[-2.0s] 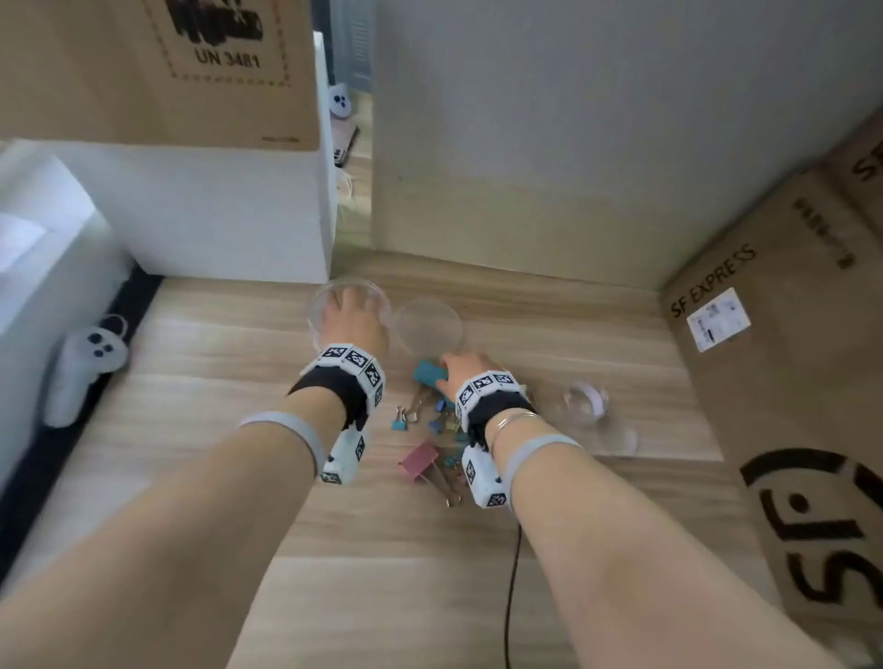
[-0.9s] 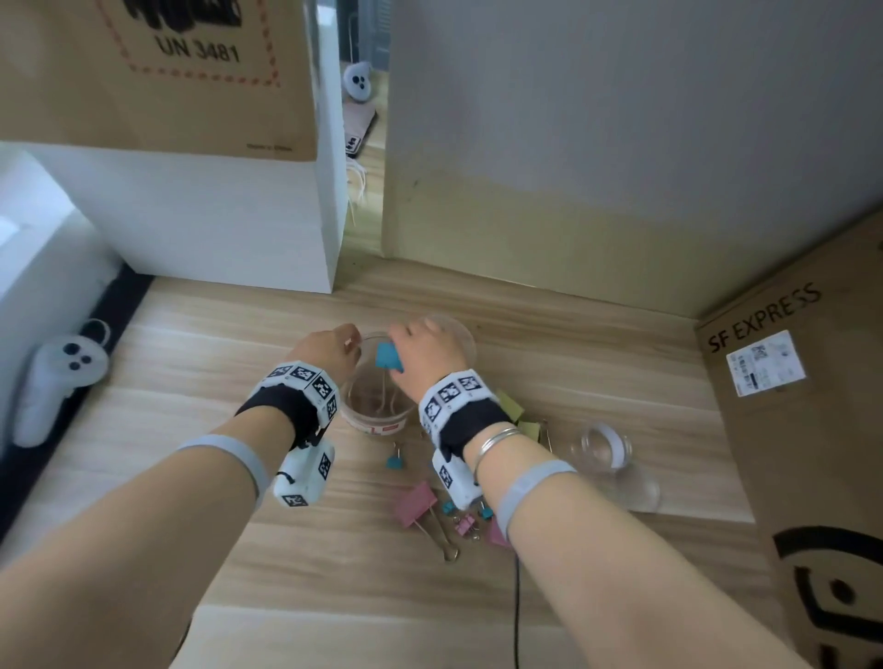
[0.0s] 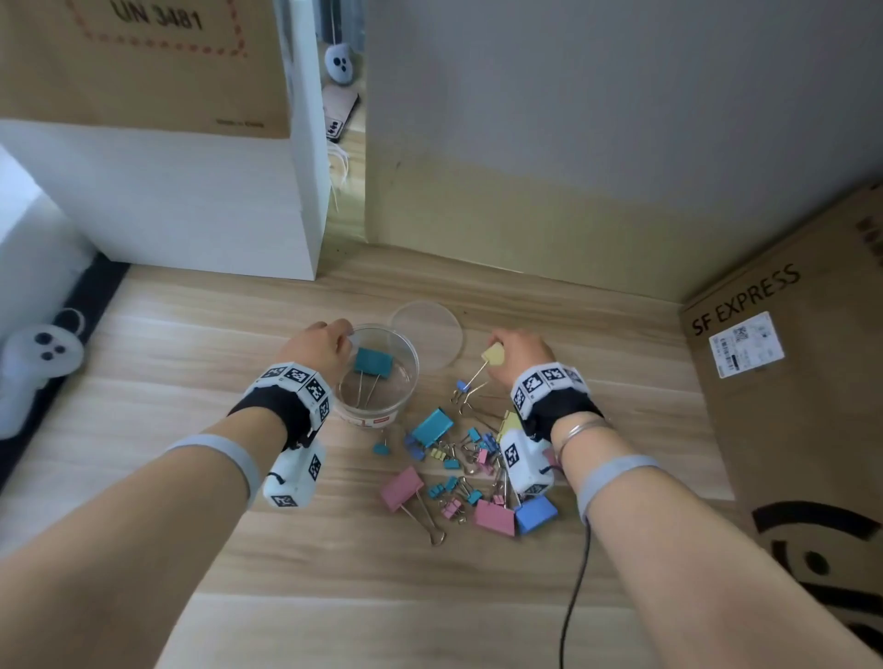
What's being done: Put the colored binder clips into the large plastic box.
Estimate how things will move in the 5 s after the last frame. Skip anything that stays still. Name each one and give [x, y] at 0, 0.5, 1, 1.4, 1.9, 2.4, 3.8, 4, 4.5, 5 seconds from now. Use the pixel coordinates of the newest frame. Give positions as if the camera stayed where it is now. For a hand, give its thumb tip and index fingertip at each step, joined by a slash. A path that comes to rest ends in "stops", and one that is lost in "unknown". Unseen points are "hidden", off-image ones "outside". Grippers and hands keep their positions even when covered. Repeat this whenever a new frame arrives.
large teal binder clip: [432, 426] [430, 421] [428, 415] [449, 373] [358, 369] stops
large yellow binder clip: [494, 355] [379, 364] [401, 383] stops
large pink binder clip: [533, 458] [533, 458] [533, 458] [533, 458] hidden hidden hidden hidden [458, 378] [363, 407]
left hand: [344, 332]/[349, 328] [343, 333]/[347, 330] [341, 335]/[346, 331] [341, 333]/[347, 330] [341, 335]/[347, 329] [338, 336]/[346, 332] [344, 332]/[346, 335] [342, 332]/[344, 335] [341, 337]/[346, 334] [333, 349]/[340, 336]
right hand: [489, 372]/[486, 354] [378, 364]/[379, 342] [407, 433]/[433, 400] [428, 359]/[436, 355] [361, 364]/[352, 348] [480, 424]/[486, 407] [524, 411]/[522, 390] [527, 421]/[526, 397] [463, 325]/[459, 323] [386, 370]/[379, 360]

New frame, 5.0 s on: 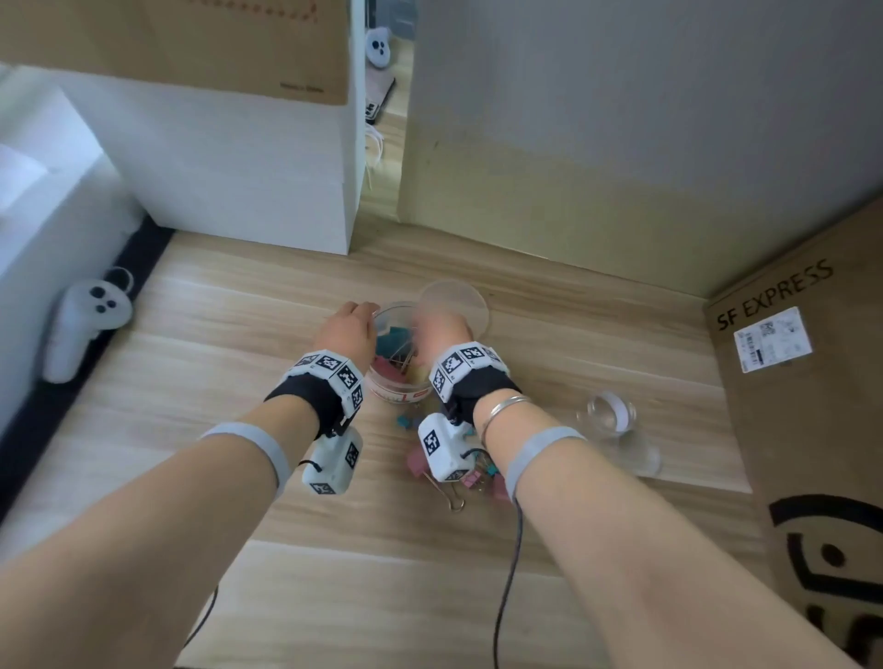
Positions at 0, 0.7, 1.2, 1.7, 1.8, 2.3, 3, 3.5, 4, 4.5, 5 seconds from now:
large clear plastic box: [397, 356] [416, 364] [416, 364] [416, 364] [416, 364] [416, 364] [424, 351] [426, 356] [408, 351] stops
large pink binder clip: [417, 461] hidden hidden hidden hidden [388, 346] hidden hidden [388, 354] stops
large pink binder clip: [499, 487] [507, 501] [503, 468] [504, 387] [499, 368] [430, 306] hidden hidden hidden hidden hidden
large blue binder clip: [549, 493] [549, 493] [549, 493] [549, 493] [549, 493] [549, 493] [549, 493] [550, 497] [474, 346] [464, 346] [423, 349]
left hand: [368, 317]/[373, 306] [453, 484]/[450, 425] [445, 439]/[461, 413] [416, 338]/[408, 320] [409, 338]/[404, 318] [388, 312]/[390, 292] [399, 314]/[403, 288] [391, 321]/[403, 299] [377, 314]/[384, 304] [401, 315]/[414, 295] [390, 294]/[399, 304]
right hand: [416, 341]/[409, 331] [485, 506]/[492, 471] [489, 455]/[493, 439] [505, 376]/[509, 373] [501, 369]/[507, 351] [438, 310]/[443, 293] [495, 347]/[490, 353] [544, 501]/[537, 443] [467, 356]/[465, 326] [446, 359]/[450, 350] [415, 326]/[424, 324]

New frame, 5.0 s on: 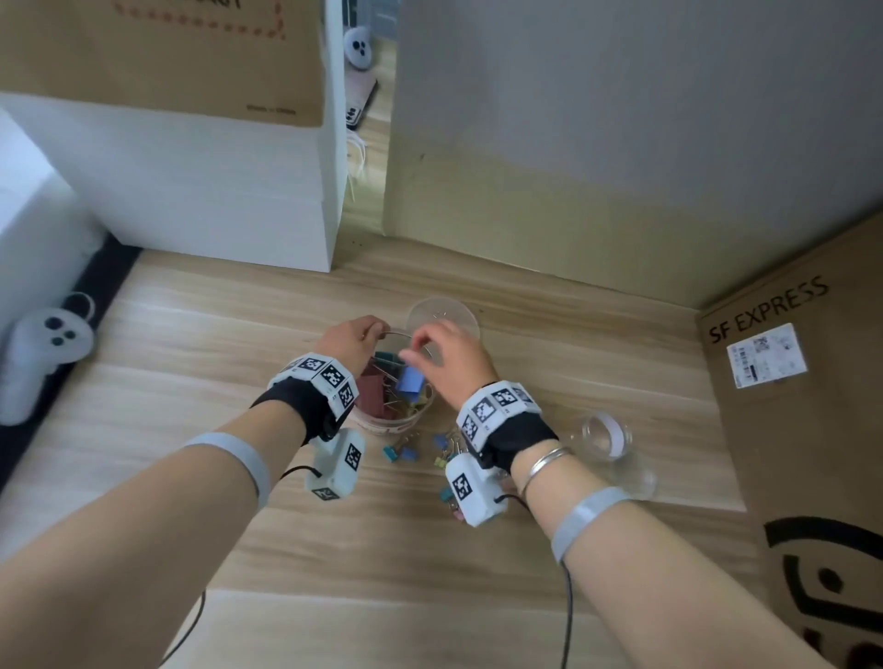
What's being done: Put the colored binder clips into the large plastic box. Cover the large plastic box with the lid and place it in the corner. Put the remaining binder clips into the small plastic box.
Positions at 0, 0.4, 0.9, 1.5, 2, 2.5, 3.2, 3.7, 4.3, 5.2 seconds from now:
large clear plastic box: [395, 385] [395, 379] [397, 380] [397, 380] [386, 390] [385, 389] [403, 376] [475, 281] stops
large round clear lid: [444, 317] [444, 317] [439, 327] [437, 305] [384, 376] [384, 373] [403, 366] [476, 271] stops
small clear plastic box: [603, 439] [603, 439] [603, 439] [603, 439] [603, 439] [603, 439] [603, 439] hidden hidden [525, 397]
large pink binder clip: [371, 393] [371, 393] [371, 393] [371, 393] [371, 393] [371, 393] [386, 388] [459, 283] [460, 276] [460, 276]
large blue binder clip: [411, 379] [415, 371] [415, 371] [415, 371] hidden hidden [427, 365] [498, 274] stops
left hand: [376, 321]/[385, 329] [377, 325]/[379, 341] [378, 324]/[381, 341] [377, 324]/[380, 340] [369, 395]/[358, 340] [387, 434]/[351, 347] [414, 426]/[375, 352] [468, 296]/[447, 251] [451, 309]/[421, 272] [475, 441]/[476, 413]
right hand: [402, 357]/[412, 354] [440, 331]/[431, 317] [450, 358]/[451, 326] [432, 342]/[438, 264] [392, 423]/[358, 333] [360, 423]/[368, 328] [409, 374]/[439, 332] [497, 277]/[500, 264] [550, 338]/[562, 330] [512, 433]/[517, 421]

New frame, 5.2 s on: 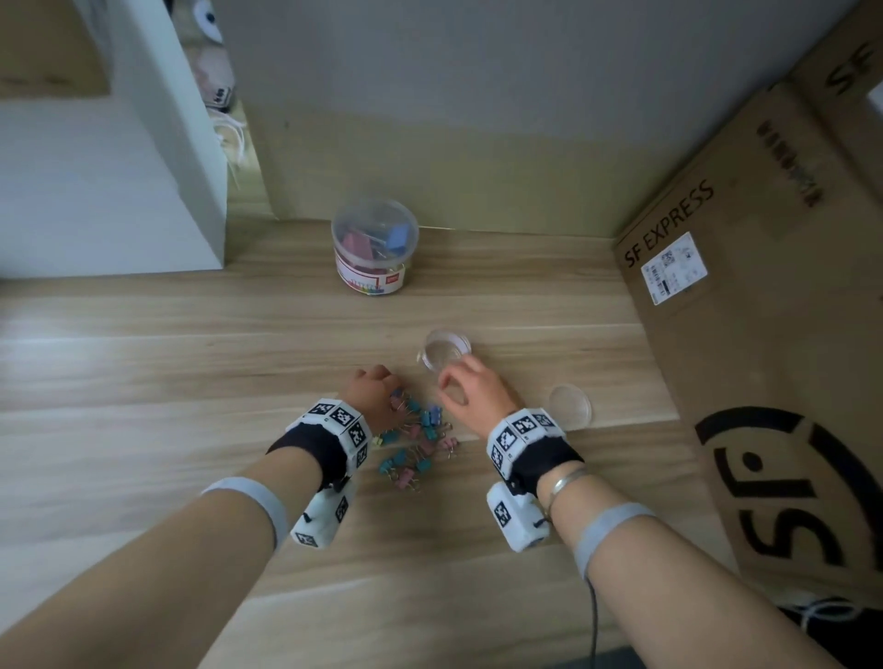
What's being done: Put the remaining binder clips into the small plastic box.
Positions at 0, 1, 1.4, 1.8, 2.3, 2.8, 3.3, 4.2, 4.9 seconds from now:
bunch of small colored binder clips: [417, 437] [423, 439] [454, 355] [444, 355] stops
left hand: [405, 408]/[404, 380] [409, 423]/[413, 403] [406, 415]/[414, 405] [403, 403]/[408, 404] [464, 346]/[467, 341] [377, 382]/[385, 363] [375, 433]/[371, 420] [394, 459]/[413, 424] [403, 447]/[407, 423]
right hand: [435, 391]/[439, 378] [438, 438]/[433, 420] [447, 367]/[443, 355] [453, 369]/[447, 364] [440, 494]/[420, 416] [431, 477]/[409, 428] [436, 453]/[420, 416] [431, 473]/[405, 441] [441, 443]/[438, 439]

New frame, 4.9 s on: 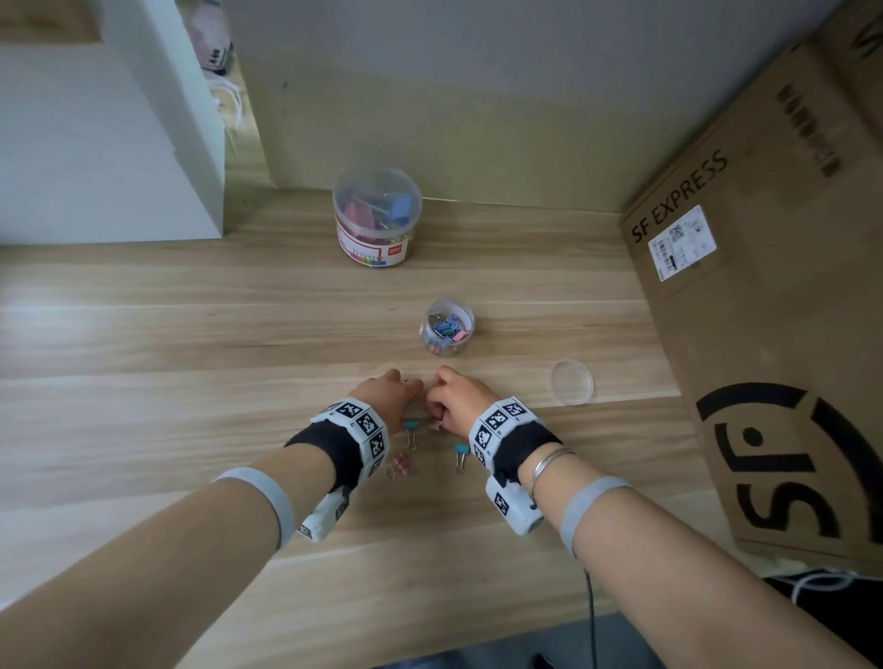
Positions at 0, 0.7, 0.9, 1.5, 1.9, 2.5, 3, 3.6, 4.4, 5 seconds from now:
left hand: [405, 419]/[409, 396] [406, 411]/[416, 391] [405, 410]/[412, 391] [425, 344]/[428, 324] [460, 326]/[463, 302] [408, 466]/[420, 400] [408, 439]/[416, 399] [416, 414]/[417, 387] [439, 304]/[438, 296] [429, 340]/[425, 288]
right hand: [443, 415]/[440, 412] [441, 425]/[428, 404] [443, 425]/[434, 406] [449, 320]/[446, 305] [481, 389]/[470, 380] [443, 442]/[437, 408] [439, 426]/[431, 406] [427, 430]/[423, 401] [478, 349]/[469, 335] [474, 317]/[466, 297]

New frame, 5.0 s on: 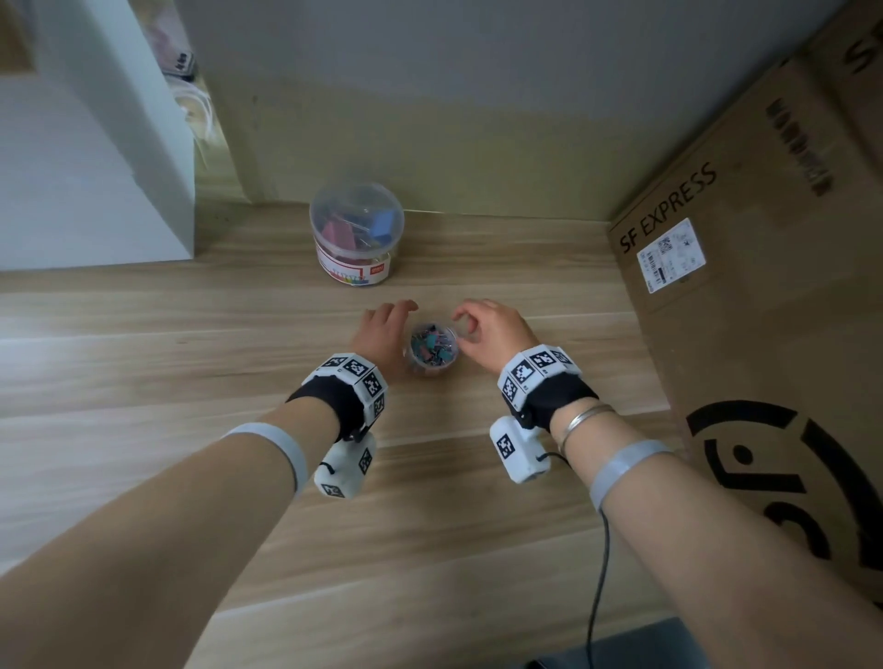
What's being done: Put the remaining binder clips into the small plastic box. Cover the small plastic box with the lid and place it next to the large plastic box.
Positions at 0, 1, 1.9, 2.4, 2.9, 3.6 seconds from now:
small clear plastic box: [433, 349] [435, 355] [426, 356] [431, 354] [456, 252] [446, 247]
small round clear lid: hidden [438, 349] [429, 352] [433, 350] [458, 250] [445, 243]
bunch of small colored binder clips: [433, 349] [433, 349] [429, 356] [431, 354] [456, 250] [446, 244]
left hand: [414, 363]/[409, 308] [435, 386]/[424, 337] [428, 384]/[418, 337] [429, 381]/[420, 334] [452, 272]/[439, 236] [437, 264]/[425, 230]
right hand: [460, 340]/[451, 318] [431, 379]/[455, 363] [414, 378]/[428, 323] [417, 370]/[429, 319] [462, 249]/[480, 231] [451, 260]/[471, 232]

